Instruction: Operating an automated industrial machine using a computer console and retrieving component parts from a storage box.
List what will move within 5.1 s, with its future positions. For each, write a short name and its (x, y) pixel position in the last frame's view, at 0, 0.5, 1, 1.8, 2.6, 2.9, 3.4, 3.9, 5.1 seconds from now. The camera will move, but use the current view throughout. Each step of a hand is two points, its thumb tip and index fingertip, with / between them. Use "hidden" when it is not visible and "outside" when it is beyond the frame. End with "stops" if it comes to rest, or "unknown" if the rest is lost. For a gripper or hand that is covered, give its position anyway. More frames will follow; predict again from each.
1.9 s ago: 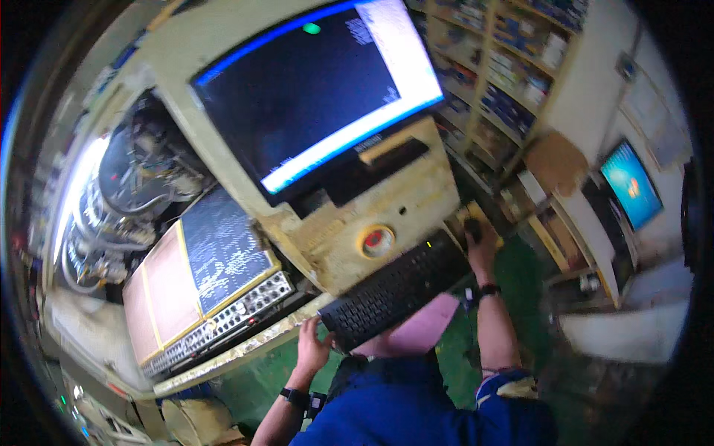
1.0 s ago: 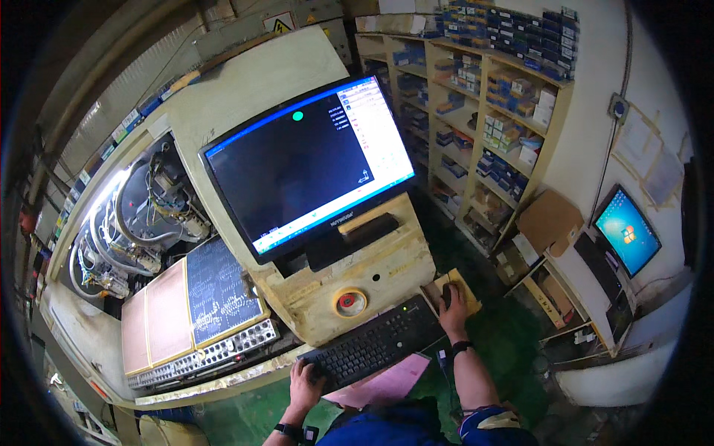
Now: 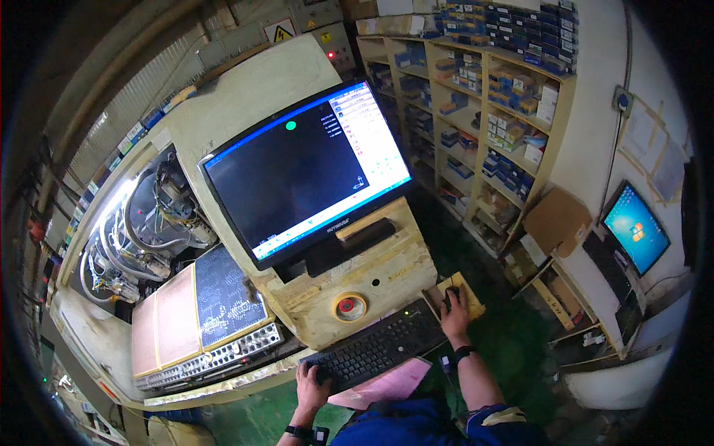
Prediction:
left hand: (331, 382)/(317, 367) (334, 383)/(318, 367) (350, 393)/(336, 374) stops

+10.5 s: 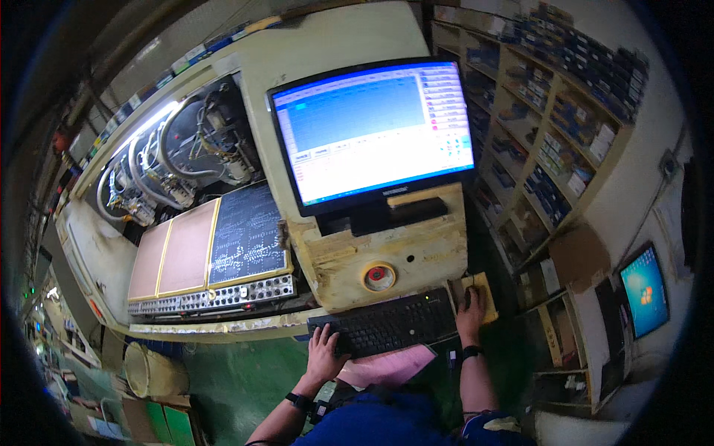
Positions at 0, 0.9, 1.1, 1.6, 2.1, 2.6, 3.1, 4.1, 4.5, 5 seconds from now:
left hand: (348, 356)/(338, 334) (348, 363)/(341, 344) (348, 362)/(341, 343) (348, 361)/(340, 342) (347, 362)/(340, 340) (347, 361)/(341, 342) (343, 354)/(332, 334) (335, 348)/(323, 329) (344, 358)/(338, 337) (347, 361)/(341, 342)

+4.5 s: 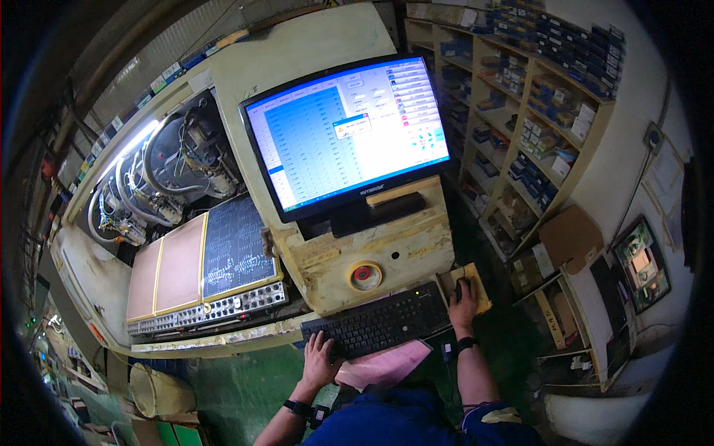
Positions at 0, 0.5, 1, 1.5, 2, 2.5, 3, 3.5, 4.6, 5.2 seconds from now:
left hand: (342, 360)/(333, 340) (345, 363)/(337, 344) (344, 363)/(337, 345) (337, 353)/(322, 332) (334, 353)/(321, 334) (333, 351)/(320, 332) (331, 352)/(318, 332) (331, 352)/(318, 333) (338, 359)/(328, 339) (343, 361)/(335, 344)

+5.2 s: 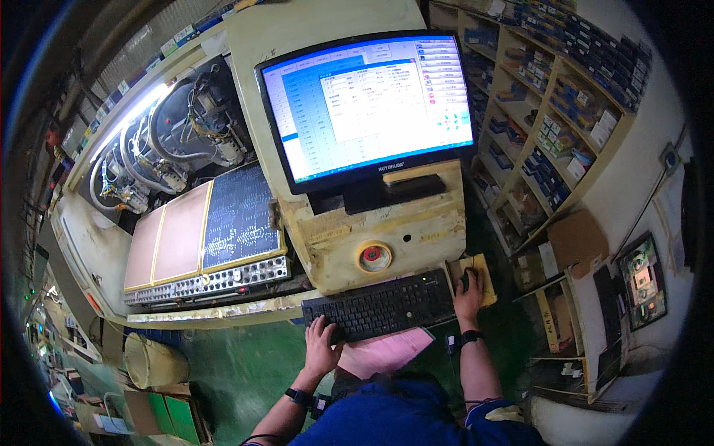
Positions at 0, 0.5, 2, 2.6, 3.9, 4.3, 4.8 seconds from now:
left hand: (343, 343)/(335, 325) (344, 344)/(336, 319) (353, 338)/(344, 310) (335, 332)/(321, 307) (331, 333)/(318, 309) (329, 333)/(318, 309) unknown
right hand: (461, 283)/(469, 270) (436, 297)/(441, 288) (462, 282)/(475, 270) stops

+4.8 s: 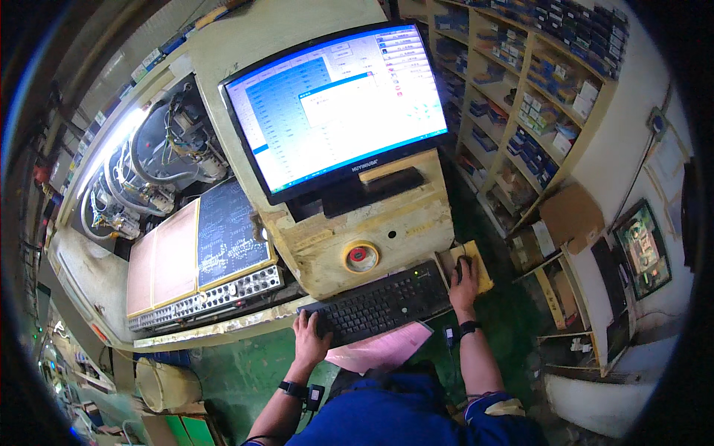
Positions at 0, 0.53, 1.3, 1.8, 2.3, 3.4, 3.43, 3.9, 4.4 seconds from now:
right hand: (454, 272)/(463, 259) (455, 272)/(465, 257) (421, 389)/(421, 389) outside outside outside outside unknown

